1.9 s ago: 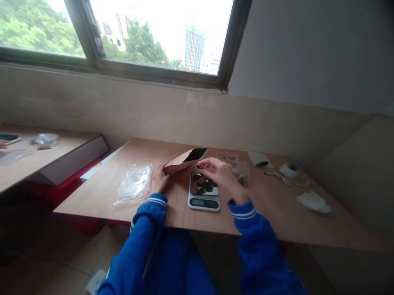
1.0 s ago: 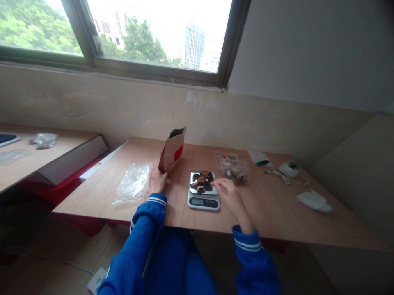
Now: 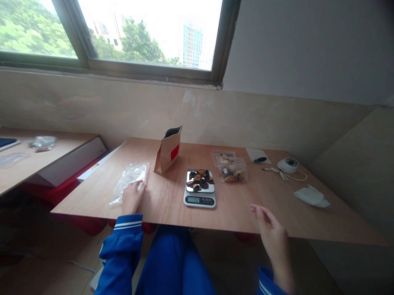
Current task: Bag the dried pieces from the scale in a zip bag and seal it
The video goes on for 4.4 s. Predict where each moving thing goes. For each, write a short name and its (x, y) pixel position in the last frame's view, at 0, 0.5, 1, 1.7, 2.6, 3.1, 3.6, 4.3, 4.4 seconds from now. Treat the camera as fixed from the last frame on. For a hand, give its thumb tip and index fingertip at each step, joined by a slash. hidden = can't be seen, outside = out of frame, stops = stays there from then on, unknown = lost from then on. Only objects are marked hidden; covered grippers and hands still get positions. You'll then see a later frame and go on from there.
clear zip bag with red seal: (135, 179) (132, 181) (174, 190) (163, 189) (170, 190) (173, 189) (178, 187) (170, 187) (170, 187)
handful of dried brown pieces: (199, 183) (199, 183) (199, 183) (199, 183) (197, 180) (201, 173) (183, 173) (166, 196) (166, 196)
left hand: (143, 184)/(142, 181) (139, 188)/(139, 188) (173, 204)/(176, 189) (154, 186)/(153, 180) (166, 187)/(163, 181) (171, 185)/(169, 179) (175, 182)/(174, 176) (161, 184)/(161, 178) (160, 184)/(160, 179)
right hand: (257, 209)/(252, 208) (226, 204)/(219, 205) (182, 194)/(177, 190) (198, 181)/(197, 171) (196, 181)/(191, 177) (203, 170)/(200, 167) (184, 174)/(183, 166) (188, 180)/(189, 171) (188, 179)/(188, 171)

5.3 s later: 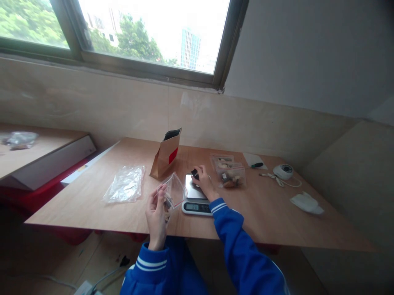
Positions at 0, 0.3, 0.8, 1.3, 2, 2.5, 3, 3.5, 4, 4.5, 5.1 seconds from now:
clear zip bag with red seal: (172, 194) (174, 196) (173, 199) (169, 195) (177, 198) (178, 198) (183, 205) (187, 197) (197, 220) (211, 215) (212, 220)
handful of dried brown pieces: (195, 175) (200, 165) (177, 185) (170, 199) (176, 205) (179, 203) (184, 208) (188, 199) (197, 223) (210, 221) (212, 228)
dark dried piece: hidden hidden (207, 181) (207, 178) (208, 171) (183, 189) hidden hidden hidden hidden hidden
left hand: (163, 193)/(163, 186) (166, 192)/(165, 187) (166, 190)/(165, 183) (156, 189)/(157, 183) (162, 190)/(165, 185) (169, 190)/(170, 184) (173, 191)/(175, 185) (172, 186)/(176, 180) (176, 192)/(190, 192) (205, 201)/(204, 198) (189, 204)/(192, 206)
right hand: (193, 177)/(192, 169) (196, 165)/(198, 159) (171, 193)/(170, 176) (203, 179)/(201, 171) (205, 174)/(205, 168) (179, 195)/(174, 189) (177, 185)/(178, 193) (222, 195)/(211, 185) (220, 200)/(219, 203) (234, 206)/(224, 206) (240, 210)/(231, 215)

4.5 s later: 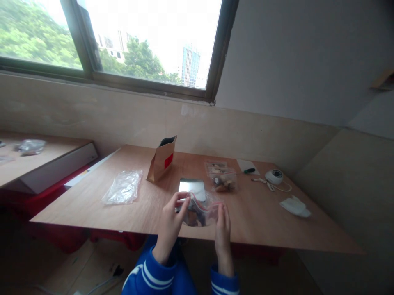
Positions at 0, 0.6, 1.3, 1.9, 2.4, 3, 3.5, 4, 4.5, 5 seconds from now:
clear zip bag with red seal: (199, 212) (199, 216) (200, 221) (198, 222) (197, 220) (194, 221) (198, 222) (201, 221) (198, 222) (197, 223)
handful of dried brown pieces: (198, 217) (198, 223) (198, 227) (198, 229) (195, 227) (193, 228) (199, 227) (201, 227) (198, 227) (197, 228)
left hand: (192, 198)/(193, 196) (179, 201)/(182, 204) (179, 204)/(180, 204) (175, 206)/(178, 208) (174, 207)/(174, 203) (174, 207)/(175, 205) (182, 210)/(182, 208) (188, 211)/(189, 208) (188, 211)/(189, 212) (184, 210)/(185, 210)
right hand: (220, 204)/(212, 205) (225, 207)/(218, 213) (227, 211)/(222, 210) (226, 211)/(223, 212) (224, 209)/(218, 212) (215, 212)/(211, 211) (219, 212)/(217, 213) (220, 211)/(216, 208) (214, 211)/(212, 212) (214, 211)/(212, 212)

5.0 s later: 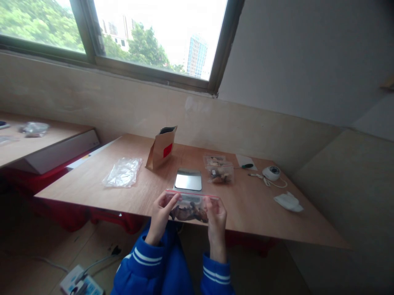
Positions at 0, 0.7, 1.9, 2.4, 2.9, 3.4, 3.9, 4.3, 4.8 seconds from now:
clear zip bag with red seal: (190, 207) (188, 210) (188, 211) (189, 213) (189, 213) (187, 213) (196, 212) (227, 185) (225, 185)
handful of dried brown pieces: (189, 212) (187, 215) (187, 217) (187, 221) (188, 220) (187, 219) (196, 219) (227, 190) (225, 188)
left hand: (178, 195)/(179, 195) (181, 200)/(181, 199) (183, 202)/(182, 201) (185, 206)/(185, 201) (188, 206)/(187, 205) (185, 202)/(184, 203) (181, 200)/(184, 203) (164, 193)/(169, 197) (156, 189)/(160, 193)
right hand: (207, 198)/(205, 200) (200, 201)/(199, 202) (197, 203)/(196, 206) (196, 209)/(193, 207) (193, 205)/(193, 208) (188, 202)/(188, 203) (209, 201)/(215, 194) (236, 177)/(244, 172) (214, 188)/(220, 181)

